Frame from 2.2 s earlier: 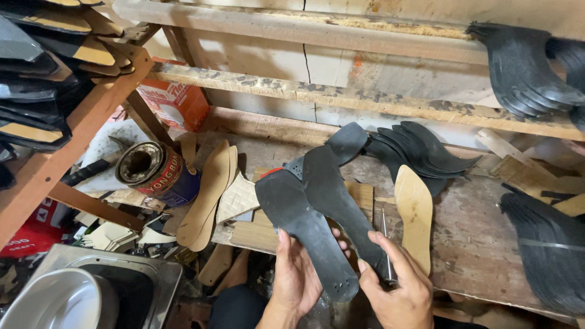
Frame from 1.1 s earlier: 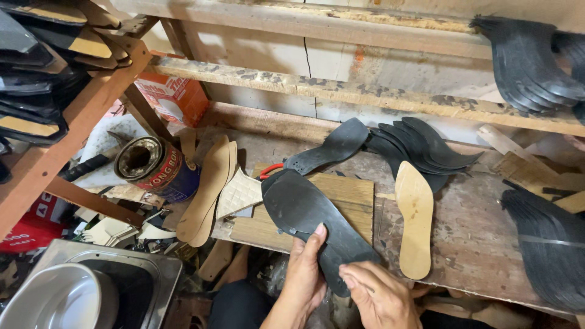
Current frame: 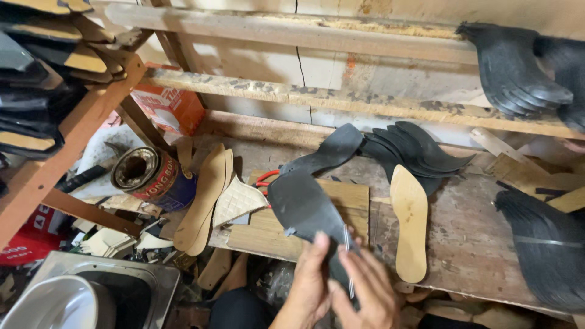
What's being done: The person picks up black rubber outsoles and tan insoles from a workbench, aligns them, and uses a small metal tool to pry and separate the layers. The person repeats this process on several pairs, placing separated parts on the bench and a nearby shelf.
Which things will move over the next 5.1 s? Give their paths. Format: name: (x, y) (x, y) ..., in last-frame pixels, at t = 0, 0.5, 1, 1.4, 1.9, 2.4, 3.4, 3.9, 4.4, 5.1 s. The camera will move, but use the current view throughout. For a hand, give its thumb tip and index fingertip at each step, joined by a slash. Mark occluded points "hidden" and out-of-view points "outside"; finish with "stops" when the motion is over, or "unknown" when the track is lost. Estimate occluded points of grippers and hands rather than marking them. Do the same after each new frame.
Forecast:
stack of black rubber outsoles: (313, 219) (325, 204) (305, 67) (308, 54) (314, 58) stops
stack of black rubber outsoles: (420, 150) (420, 150) (420, 150) (420, 150) (420, 150) (420, 150) (420, 150) (420, 150) (420, 150) (442, 152)
small metal awl: (349, 260) (353, 267) (360, 246) (370, 235) (398, 231) (423, 231) (414, 245) hidden hidden hidden
left hand: (318, 236)/(334, 226) (313, 229)/(293, 203) (305, 77)/(296, 72) (310, 51)/(301, 67) (293, 25)/(288, 52) (292, 36)/(285, 51) (248, 16)/(258, 26) (286, 233)/(288, 222) (291, 234)/(290, 225) (293, 231)/(291, 223)
right hand: (335, 287)/(346, 251) (339, 284)/(349, 259) (350, 266)/(352, 240) (360, 252)/(365, 230) (385, 251)/(397, 225) (425, 243)/(428, 229) (396, 254)/(413, 235) (461, 155)/(471, 154) (452, 159)/(461, 150) (471, 156)/(480, 146)

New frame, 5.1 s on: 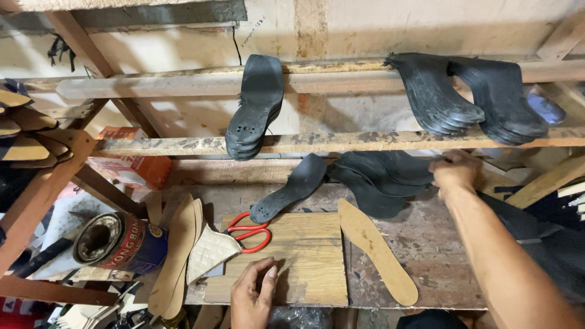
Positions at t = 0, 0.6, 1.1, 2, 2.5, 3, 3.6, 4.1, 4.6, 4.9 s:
stack of black rubber outsoles: (398, 168) (393, 169) (401, 169) (312, 264) (311, 256) (313, 257) (267, 252) (248, 243) (244, 253) (244, 253)
single black rubber outsole: hidden hidden hidden hidden hidden hidden hidden hidden (323, 279) (334, 297)
tan insole: (377, 250) (377, 250) (377, 250) (377, 250) (377, 250) (377, 250) (377, 250) (361, 241) (356, 242) (356, 242)
small metal awl: hidden hidden hidden (357, 250) (347, 258) (345, 265) (336, 266) (384, 252) (370, 265) (343, 260)
left hand: (272, 269)/(271, 260) (272, 271)/(270, 261) (273, 273)/(270, 264) (302, 265)/(288, 238) (271, 260)/(297, 241) (277, 265)/(298, 241) (263, 253)/(244, 227) (266, 272)/(227, 240) (296, 327)/(294, 269) outside/(297, 291)
right hand: (431, 164)/(437, 154) (414, 167)/(422, 159) (426, 169)/(441, 153) (334, 261)/(345, 226) (337, 298)/(341, 247) (327, 300)/(337, 253) (319, 297)/(327, 251) (369, 274)/(376, 245) (351, 275)/(353, 250) (355, 262)/(347, 261)

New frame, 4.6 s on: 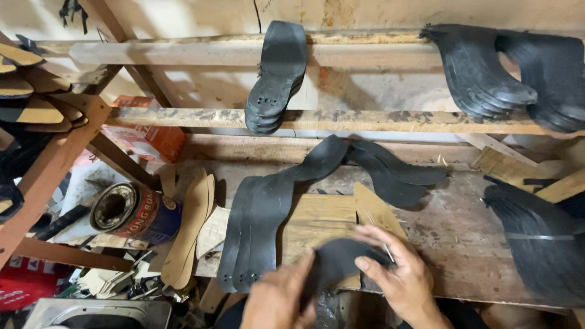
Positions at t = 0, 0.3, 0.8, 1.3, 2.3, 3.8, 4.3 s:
single black rubber outsole: (336, 260) (346, 279) (333, 269) (324, 272) (302, 212) (267, 238) (313, 227)
tan insole: (382, 221) (382, 221) (382, 221) (382, 221) (321, 249) (300, 261) (306, 260)
small metal awl: (386, 250) (357, 243) (362, 239) (363, 244) (363, 253) (376, 278) (377, 272)
left hand: (306, 305)/(307, 249) (319, 315)/(309, 271) (314, 315)/(300, 265) (315, 318)/(291, 268) (327, 265)/(322, 245) (299, 236)/(279, 221) (293, 236)/(291, 227)
right hand: (365, 259)/(368, 234) (370, 246)/(361, 244) (364, 261)/(352, 241) (344, 265)/(341, 243) (341, 266)/(347, 241) (365, 296)/(362, 279) (373, 284)/(368, 276)

